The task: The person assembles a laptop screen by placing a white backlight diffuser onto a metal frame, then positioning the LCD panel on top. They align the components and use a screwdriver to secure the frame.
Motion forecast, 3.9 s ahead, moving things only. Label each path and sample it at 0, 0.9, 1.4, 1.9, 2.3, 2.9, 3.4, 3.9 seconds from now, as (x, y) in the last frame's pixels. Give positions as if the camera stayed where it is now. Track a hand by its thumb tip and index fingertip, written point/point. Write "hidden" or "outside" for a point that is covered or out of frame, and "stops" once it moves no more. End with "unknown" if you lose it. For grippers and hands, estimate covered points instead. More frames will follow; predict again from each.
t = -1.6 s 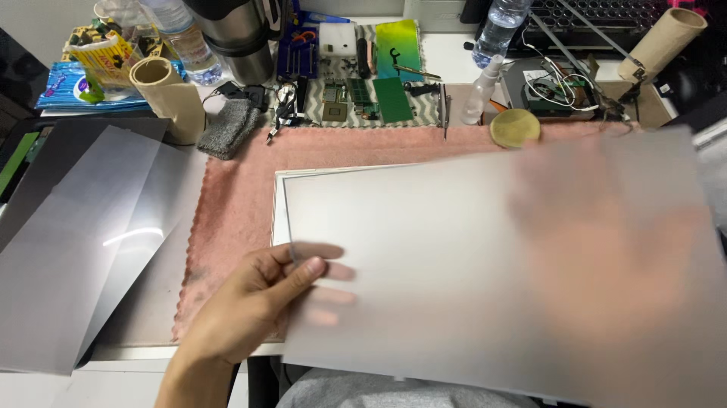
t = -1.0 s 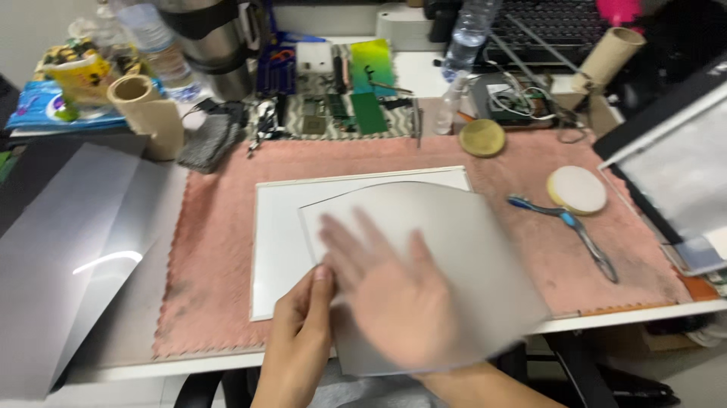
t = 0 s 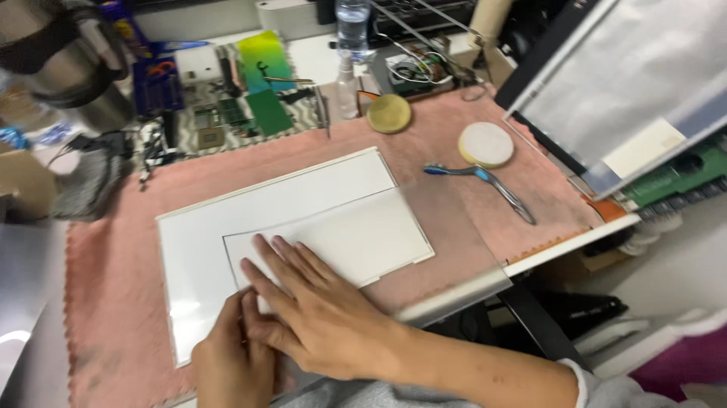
frosted acrylic light guide plate: (366, 269) (268, 263) (285, 236) (301, 211) (316, 201) (309, 207) (307, 209) (311, 204)
left hand: (250, 307)/(271, 299) (136, 298)/(162, 285) (129, 275)/(142, 258) (413, 239)/(371, 161) (428, 238)/(380, 154) (433, 239)/(379, 153) (432, 238)/(379, 152) (428, 227)/(381, 152)
right hand: (256, 336)/(244, 270) (408, 218)/(402, 199) (408, 205)/(400, 191) (427, 225)/(406, 188) (422, 223)/(404, 190) (424, 222)/(405, 194) (424, 222)/(404, 203) (424, 218)/(405, 207)

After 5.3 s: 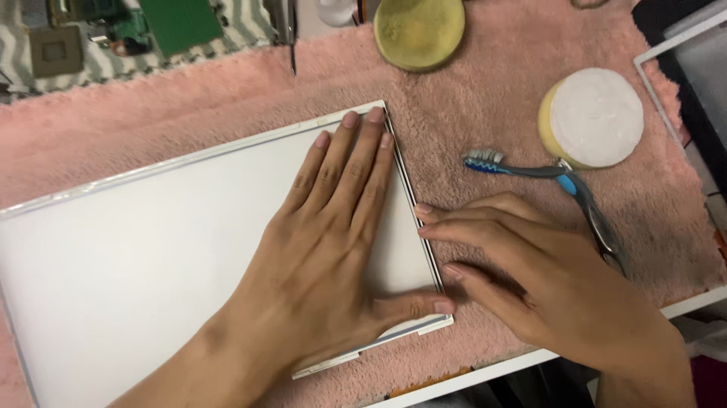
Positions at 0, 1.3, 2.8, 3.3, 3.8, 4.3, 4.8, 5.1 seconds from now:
frosted acrylic light guide plate: (222, 265) (159, 331) (86, 336) (91, 325) (99, 324) (118, 322) (148, 304) (166, 298)
left hand: (458, 319)/(392, 138) outside outside/(45, 392) outside/(58, 385) outside/(63, 387) outside/(54, 391) (212, 393)/(52, 375) (205, 396)/(54, 373)
right hand: (455, 284)/(426, 239) (313, 309)/(277, 260) outside (8, 306)/outside outside outside outside outside

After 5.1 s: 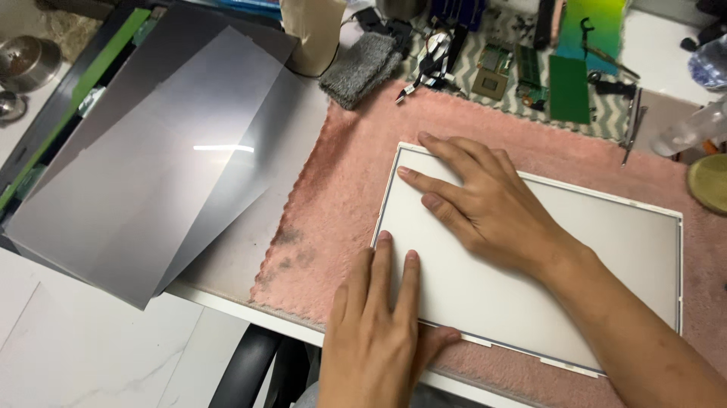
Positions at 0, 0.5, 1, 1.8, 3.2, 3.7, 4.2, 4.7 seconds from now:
frosted acrylic light guide plate: (530, 256) (534, 270) (537, 280) stops
thin translucent optical film: (157, 170) (157, 170) (157, 170) (157, 170) (157, 170) (193, 166) (154, 84) (456, 194)
left hand: (457, 339)/(411, 258) (449, 284)/(431, 214) (539, 322)/(566, 211) (383, 225)/(415, 191) (331, 241)/(349, 222) (242, 286)/(178, 199) outside (467, 356)/(418, 319)
right hand: (428, 206)/(401, 178) (458, 218)/(437, 169) (617, 264)/(651, 207) (498, 250)/(527, 189) (644, 352)/(646, 290) (494, 337)/(476, 291) (505, 361)/(486, 320) (609, 339)/(591, 288)

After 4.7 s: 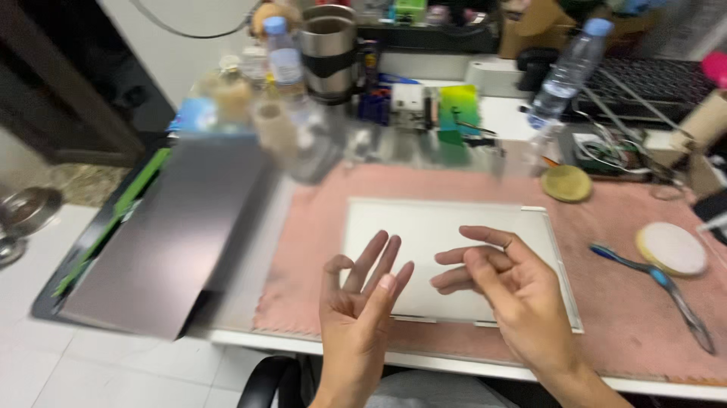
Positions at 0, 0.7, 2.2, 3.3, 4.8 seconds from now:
thin translucent optical film: (381, 210) (474, 268) (551, 378) outside (530, 300)
left hand: (389, 283)/(361, 273) (364, 256)/(384, 233) (441, 291)/(478, 276) (475, 320)/(499, 306) (407, 286)/(424, 245)
right hand: (471, 261)/(460, 239) (631, 306)/(609, 278) (499, 347)/(514, 286) (491, 405)/(504, 332) (555, 308)/(553, 294)

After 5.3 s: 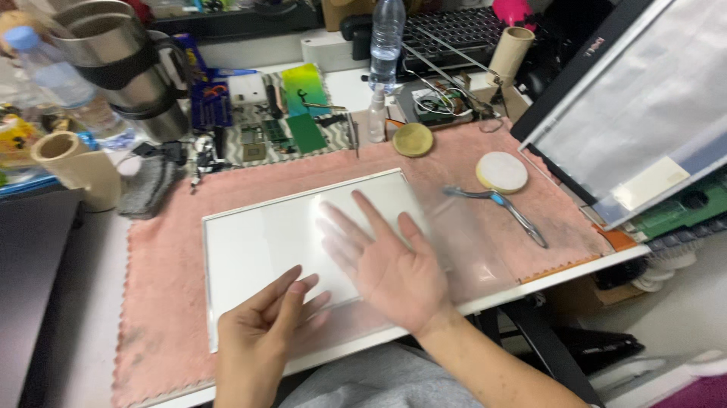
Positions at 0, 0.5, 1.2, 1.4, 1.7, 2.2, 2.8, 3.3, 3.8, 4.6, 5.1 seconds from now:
thin translucent optical film: (398, 258) (346, 255) (307, 264) (307, 251) (316, 243) (330, 233) (331, 236) (328, 242) (322, 247) (317, 255) (317, 255)
left hand: (300, 291)/(303, 275) (245, 286)/(254, 268) (202, 319)/(156, 285) (280, 284)/(270, 252) (411, 257)/(389, 201) (438, 254)/(399, 178) (443, 260)/(398, 176) (443, 260)/(397, 178) (444, 260)/(397, 176) (357, 268)/(342, 231) (222, 283)/(201, 257)
right hand: (399, 219)/(354, 197) (528, 162)/(457, 146) (451, 185)/(443, 174) (443, 201)/(433, 191) (440, 228)/(438, 223) (440, 233)/(442, 228) (439, 232)/(442, 227) (440, 235)/(440, 229) (441, 243)/(442, 237) (411, 214)/(396, 199) (379, 203)/(366, 187)

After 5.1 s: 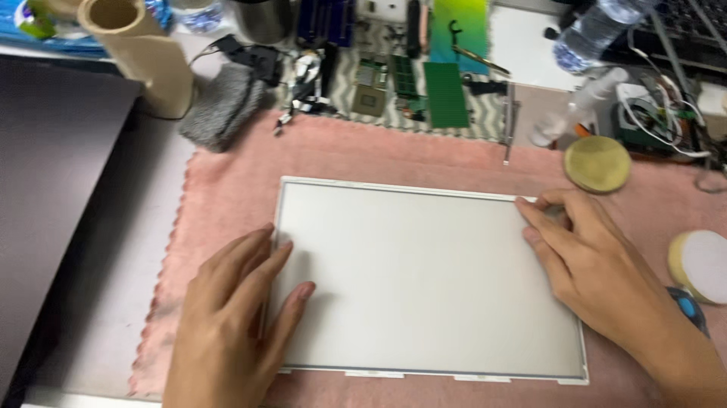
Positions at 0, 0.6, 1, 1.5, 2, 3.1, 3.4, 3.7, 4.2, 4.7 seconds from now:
thin translucent optical film: (423, 281) (423, 281) (423, 280) (420, 280) (419, 278) (430, 271) (431, 268) (432, 268) (427, 272) (416, 272)
left hand: (308, 295)/(291, 249) (264, 328)/(256, 324) (395, 398)/(333, 316) (394, 387)/(356, 323) (346, 350)/(357, 321) (408, 387)/(352, 324) (413, 378)/(345, 319) (414, 377)/(330, 320) (405, 385)/(328, 321) (388, 385)/(326, 328)
right hand: (533, 243)/(520, 210) (417, 253)/(397, 217) (313, 274)/(275, 231) (307, 278)/(272, 235) (309, 278)/(273, 238) (307, 273)/(277, 237) (307, 277)/(274, 237) (308, 277)/(274, 237) (299, 323)/(267, 305) (293, 317)/(268, 304)

